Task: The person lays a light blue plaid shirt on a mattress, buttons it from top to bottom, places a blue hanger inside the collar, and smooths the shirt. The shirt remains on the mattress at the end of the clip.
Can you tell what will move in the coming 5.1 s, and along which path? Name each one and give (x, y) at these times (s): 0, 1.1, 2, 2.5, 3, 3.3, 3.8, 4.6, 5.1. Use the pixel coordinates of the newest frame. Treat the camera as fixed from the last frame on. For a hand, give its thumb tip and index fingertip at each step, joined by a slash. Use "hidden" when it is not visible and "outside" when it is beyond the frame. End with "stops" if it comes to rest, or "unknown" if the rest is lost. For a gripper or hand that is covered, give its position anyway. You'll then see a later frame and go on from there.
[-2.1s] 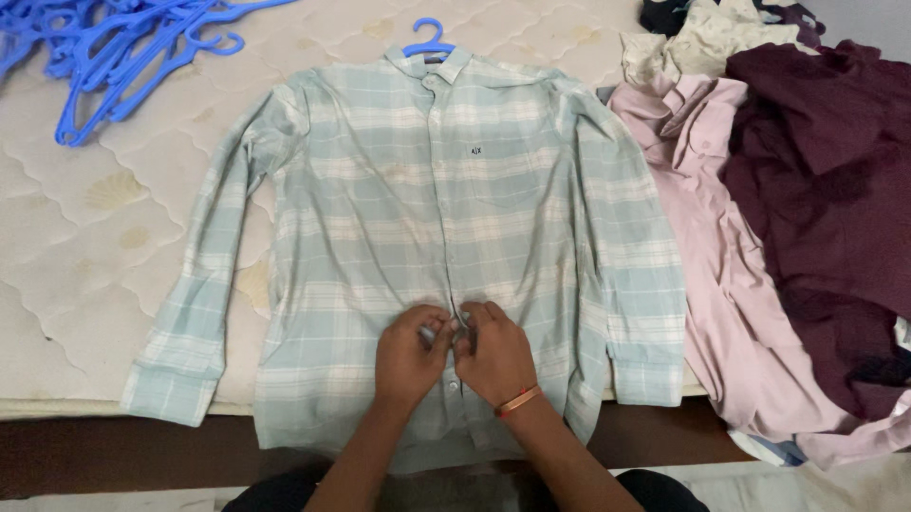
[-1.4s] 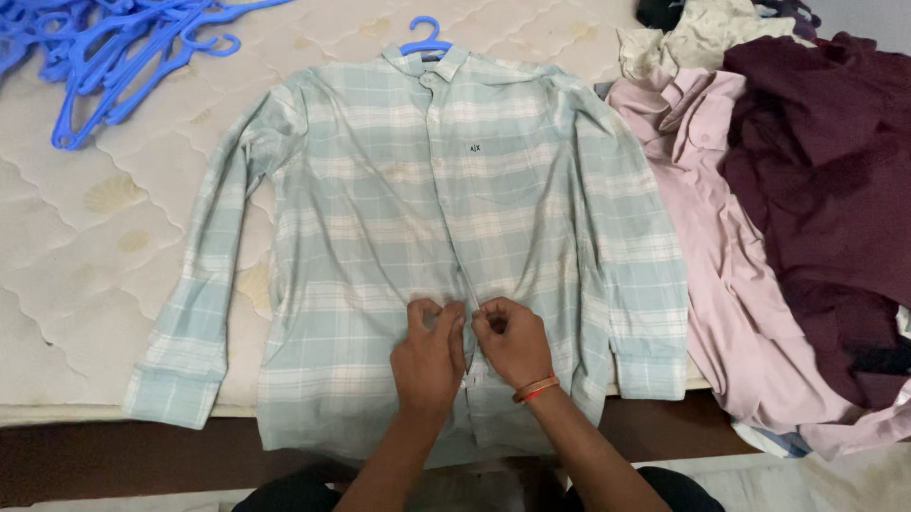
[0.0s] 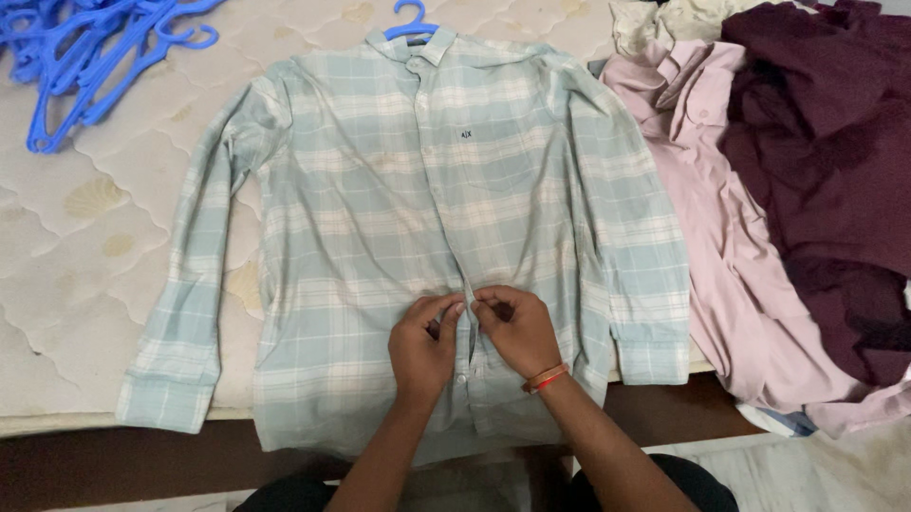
left hand: (461, 304)/(459, 296) (462, 302)/(453, 291) (455, 306)/(455, 292) (457, 308)/(454, 299) (460, 303)/(459, 301) (457, 307)/(453, 301) (457, 302)/(452, 302) (458, 301)/(450, 307) (443, 307)/(452, 302)
right hand: (474, 306)/(471, 300) (465, 315)/(463, 305) (469, 312)/(465, 303) (466, 315)/(464, 301) (465, 317)/(464, 301) (464, 320)/(463, 308) (466, 313)/(471, 310) (467, 297)/(464, 315) (451, 319)/(470, 293)

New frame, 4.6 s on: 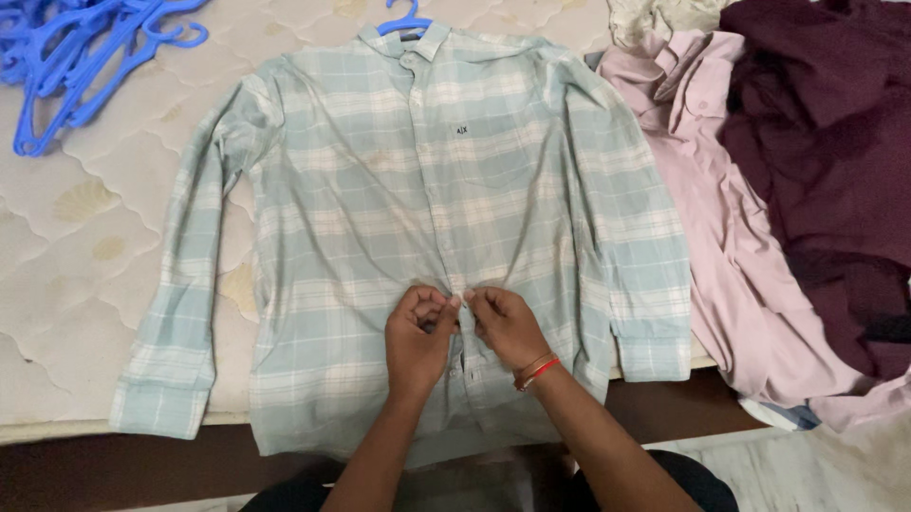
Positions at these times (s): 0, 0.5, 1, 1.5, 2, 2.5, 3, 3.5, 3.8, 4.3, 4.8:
light blue plaid shirt: (431, 232) (437, 239) (437, 243) stops
left hand: (458, 298)/(450, 305) (442, 305)/(452, 299) (468, 356)/(453, 346) (483, 430)/(484, 418) (474, 391)/(472, 363) (477, 376)/(479, 371) (475, 373)/(478, 362) (479, 374)/(479, 374) (477, 371)/(482, 367) stops
right hand: (467, 294)/(464, 312) (451, 317)/(471, 290) (480, 346)/(482, 308) (510, 403)/(501, 372) (493, 413)/(495, 388) (488, 380)/(487, 357) (495, 376)/(493, 364) (495, 375)/(488, 372) (484, 375)/(489, 369) (483, 379)/(486, 369) (476, 365)/(489, 375)

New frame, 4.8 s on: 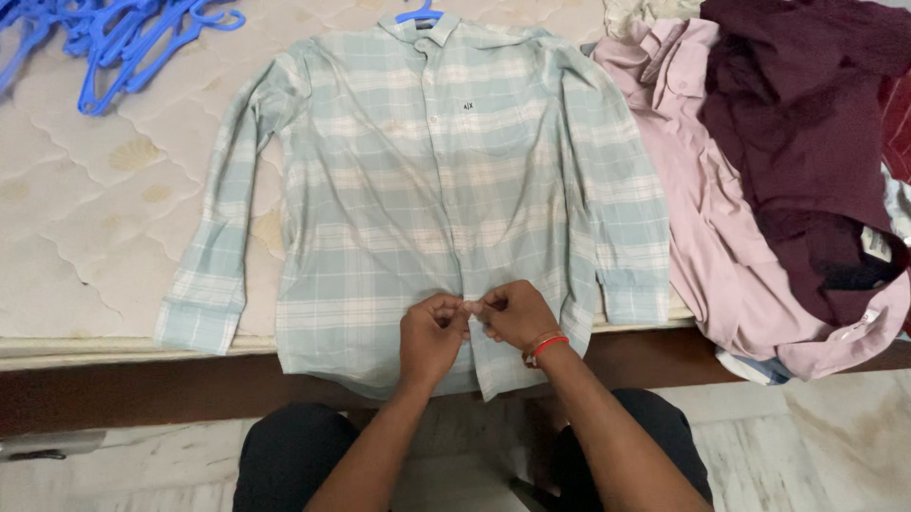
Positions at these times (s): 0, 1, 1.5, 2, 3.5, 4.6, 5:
light blue plaid shirt: (438, 201) (440, 202) (440, 200) (438, 200) (435, 247) (434, 256) (421, 237)
blue plastic hanger: (420, 14) (420, 14) (420, 14) (420, 14) (432, 46) (418, 84) (418, 84)
left hand: (470, 304)/(472, 309) (466, 313)/(450, 309) (447, 295)/(439, 292) (314, 259)/(273, 248) (277, 292)/(283, 258) (373, 257)/(365, 225) (390, 183)/(380, 154)
right hand: (468, 306)/(480, 318) (472, 309)/(480, 315) (488, 287)/(491, 283) (552, 256)/(562, 246) (577, 277)/(577, 254) (498, 247)/(504, 219) (463, 186)/(475, 158)

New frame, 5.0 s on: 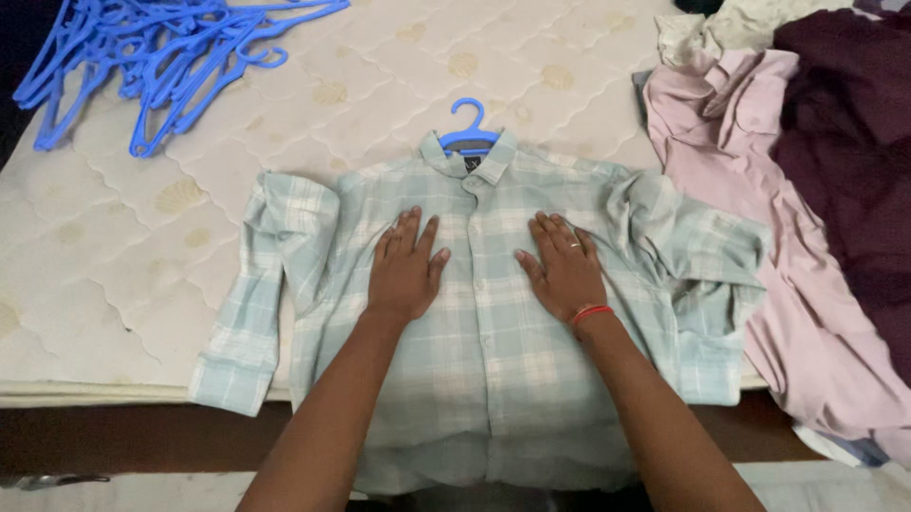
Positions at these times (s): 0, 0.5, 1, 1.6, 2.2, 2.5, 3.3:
light blue plaid shirt: (477, 310) (479, 266) (470, 231) (443, 159) (333, 64) outside outside
blue plastic hanger: (470, 132) (470, 132) (483, 117) outside outside outside outside
left hand: (446, 252)/(435, 218) (428, 181)/(423, 134) (422, 158)/(405, 127) (352, 22)/outside outside unknown
right hand: (524, 256)/(537, 223) (528, 193)/(535, 168) (529, 182)/(545, 144) (551, 47)/outside outside outside outside

